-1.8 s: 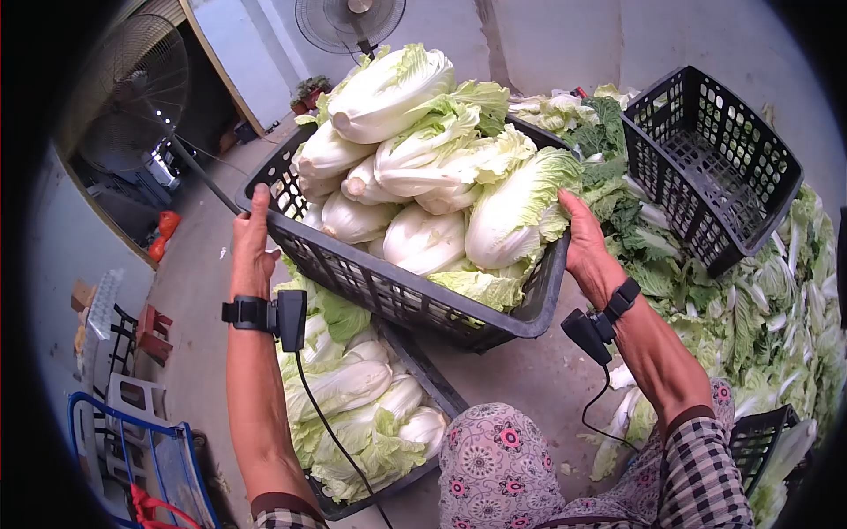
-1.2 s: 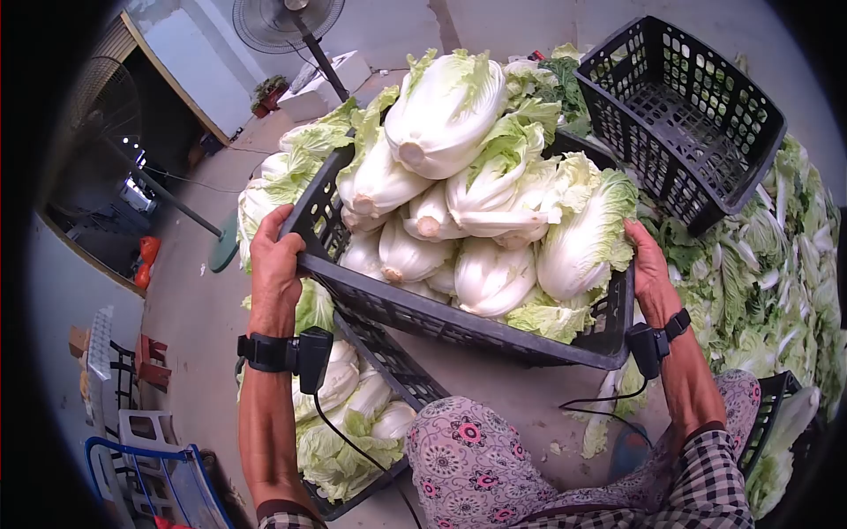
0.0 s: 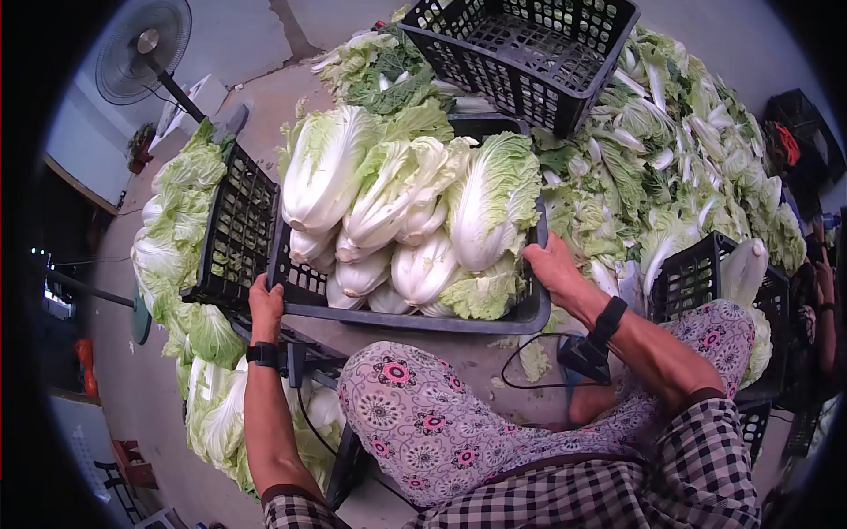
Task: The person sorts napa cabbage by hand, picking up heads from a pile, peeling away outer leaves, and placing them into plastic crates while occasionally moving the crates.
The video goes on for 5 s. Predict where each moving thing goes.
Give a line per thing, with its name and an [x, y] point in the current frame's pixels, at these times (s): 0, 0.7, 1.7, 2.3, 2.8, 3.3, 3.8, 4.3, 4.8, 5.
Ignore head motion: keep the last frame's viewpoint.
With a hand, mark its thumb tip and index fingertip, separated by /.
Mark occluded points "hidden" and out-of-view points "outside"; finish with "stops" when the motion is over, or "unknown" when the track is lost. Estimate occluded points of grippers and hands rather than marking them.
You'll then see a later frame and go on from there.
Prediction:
empty black plastic crate: [748, 434] [748, 434] [748, 434] [748, 434] [743, 475] [723, 479] [725, 496] stops
left hand: [279, 285]/[275, 273] [274, 286]/[273, 277] [269, 269]/[270, 266] [267, 268]/[260, 263] [263, 267]/[254, 264] [270, 273]/[264, 273] [262, 268]/[254, 265] [260, 271]/[253, 267] [266, 276]/[256, 273] [263, 277]/[249, 272]
right hand: [527, 248]/[525, 241] [518, 275]/[532, 251] unknown

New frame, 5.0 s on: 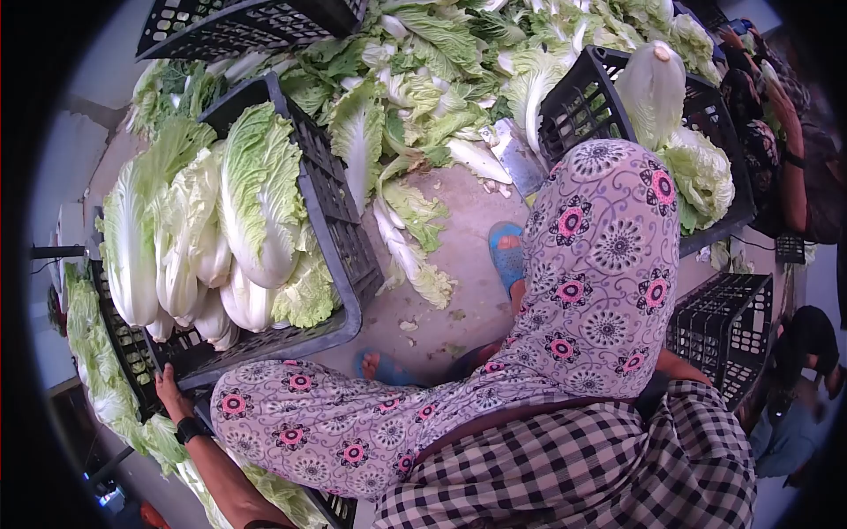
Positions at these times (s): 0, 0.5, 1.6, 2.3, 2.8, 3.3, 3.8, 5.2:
black plastic crate of cabbages: [251, 231] [259, 253] [224, 247] stops
large leafy napa cabbage: [132, 238] [132, 238] [132, 238] [132, 238] [132, 245] [74, 233] [442, 163] [703, 144]
left hand: [166, 362]/[160, 363] [168, 369]/[165, 368] [253, 400]/[236, 380] [162, 357]/[144, 343] [150, 282]/[126, 284] [75, 333]/[96, 295] [343, 250]/[339, 170] [287, 218]/[298, 194]
right hand: [575, 360]/[568, 345] [584, 344]/[579, 333] [630, 292]/[614, 276] [582, 186]/[551, 150] [477, 211]/[443, 174] [520, 199]/[463, 131] [510, 192]/[392, 122] [750, 145]/[729, 127]

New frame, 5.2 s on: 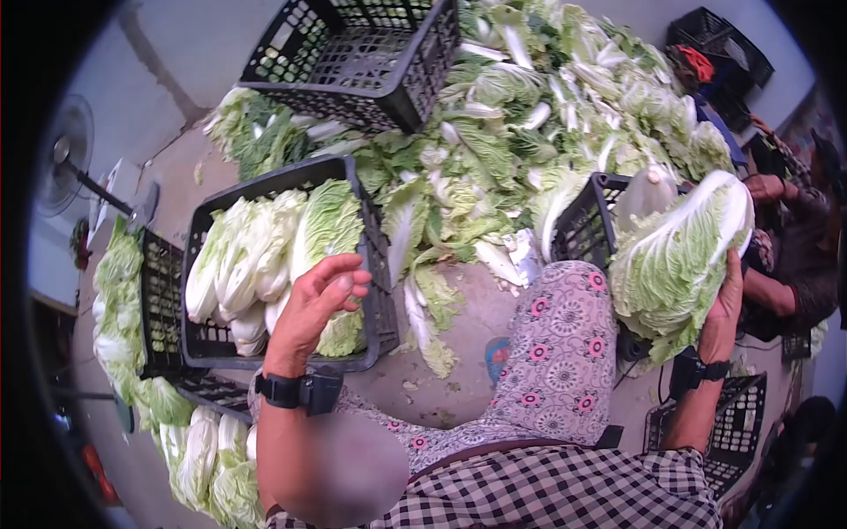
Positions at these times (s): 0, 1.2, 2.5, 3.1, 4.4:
large leafy napa cabbage: [678, 262] [743, 265] hidden hidden hidden
green-leafed napa cabbage: [327, 231] [325, 247] [398, 292] [408, 313] [674, 261]
left hand: [351, 278]/[358, 261] [328, 280]/[304, 274] [317, 275]/[383, 281] [335, 298]/[372, 290] [340, 271]/[356, 270]
right hand: [724, 258]/[712, 242] [614, 227]/[609, 202] [446, 297]/[393, 263] [432, 338]/[420, 252] [697, 260]/[701, 249]

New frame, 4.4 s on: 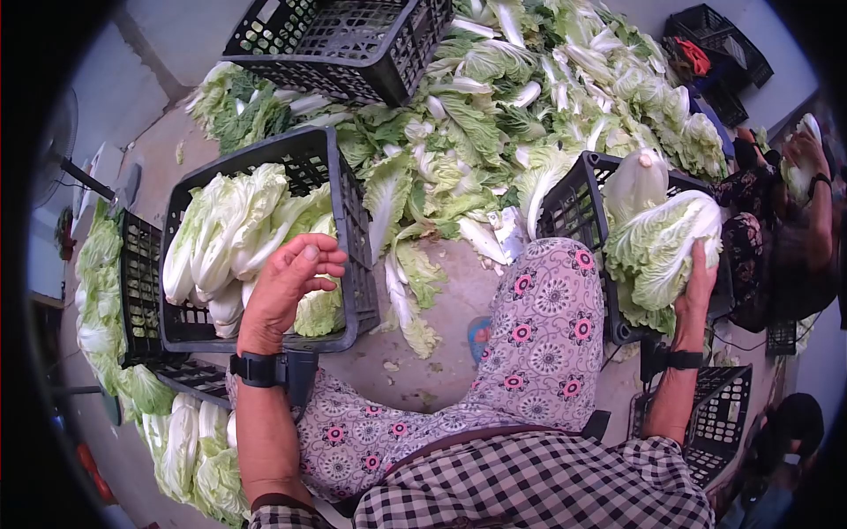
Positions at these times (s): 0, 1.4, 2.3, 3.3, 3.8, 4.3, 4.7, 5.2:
green-leafed napa cabbage: [664, 246] [642, 240] stops
slender pale napa cabbage: [238, 227] [231, 224] [251, 174] [365, 230] [347, 257] [348, 245] [346, 238] [330, 235]
left hand: [314, 244]/[331, 244] [196, 268]/[182, 247] [179, 234]/[230, 220] [278, 243]/[308, 236] [312, 267]/[318, 228] [336, 296]/[314, 218] [295, 281]/[311, 221] [320, 288]/[305, 221]
right hand: [688, 246]/[692, 235] [659, 239]/[664, 229] [664, 250]/[686, 231] [377, 293]/[347, 206] [346, 293]/[329, 206] [340, 275]/[335, 231] [336, 258]/[333, 219] [331, 279]/[340, 190]

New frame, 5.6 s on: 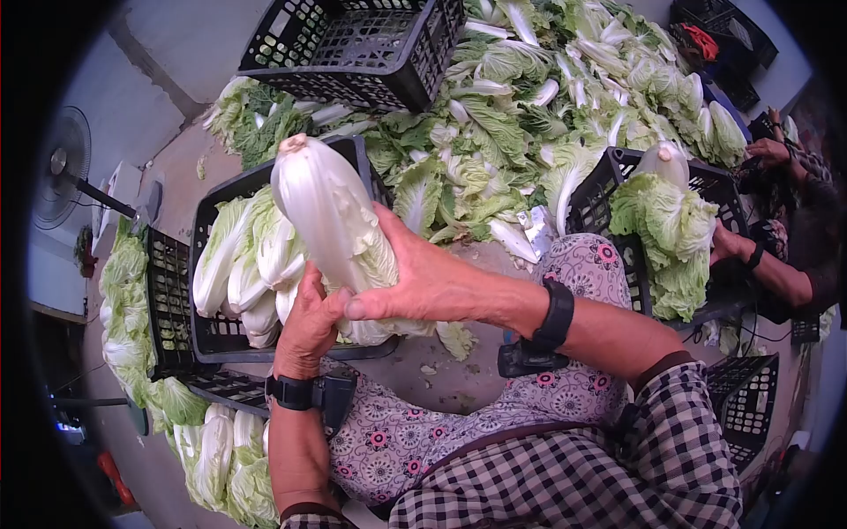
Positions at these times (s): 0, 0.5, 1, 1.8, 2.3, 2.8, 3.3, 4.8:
slender pale napa cabbage: [341, 235] [430, 200] [638, 194] [718, 203] [680, 220] [672, 212] stops
plump napa cabbage: [281, 245] [281, 245] [281, 245] [281, 245] [281, 245] [281, 245] [281, 245] [390, 221]
left hand: [350, 290]/[332, 238] [325, 301]/[333, 232] [353, 290]/[363, 254] [356, 290]/[362, 259] unknown
right hand: [349, 315]/[368, 202] [451, 203]/[423, 172] [655, 190]/[639, 169] [720, 219]/[733, 195] [680, 242]/[688, 221] [703, 211]/[723, 183] [656, 209]/[664, 167] [423, 255]/[406, 183]

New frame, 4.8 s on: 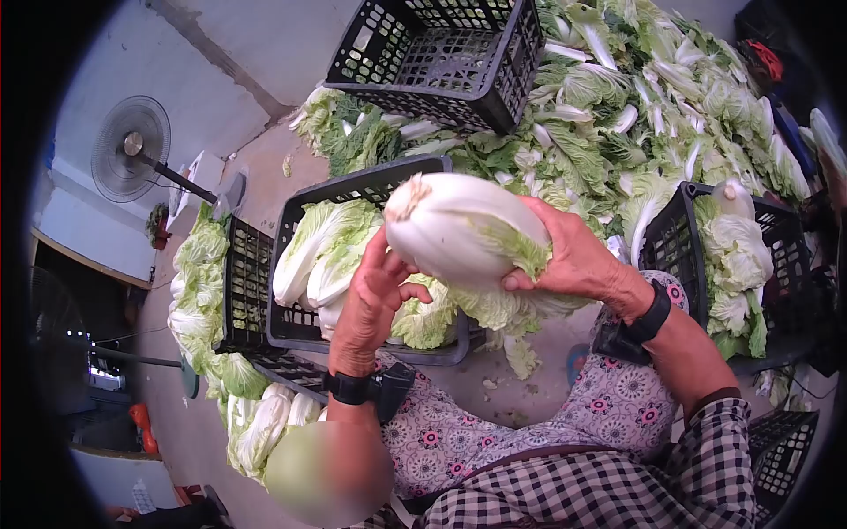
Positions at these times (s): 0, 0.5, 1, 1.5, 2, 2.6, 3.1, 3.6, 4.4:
plump napa cabbage: [474, 241] [464, 244] [447, 230] [580, 225] [718, 269] [715, 275] [706, 266] [729, 281] [749, 284]
left hand: [369, 296]/[403, 222] [447, 303]/[443, 255] [434, 322]/[425, 281] [437, 305]/[454, 271] [447, 305]/[457, 276] [453, 306]/[460, 278] [455, 304]/[462, 279] [457, 304]/[463, 281] [462, 307]/[464, 283]
right hand: [502, 278]/[491, 210] [486, 292]/[476, 220] [491, 284]/[500, 205] [627, 284]/[626, 220] [736, 287]/[727, 257] [738, 276]/[724, 255] [738, 266]/[720, 251] [761, 283]/[744, 269] [772, 278]/[761, 276]

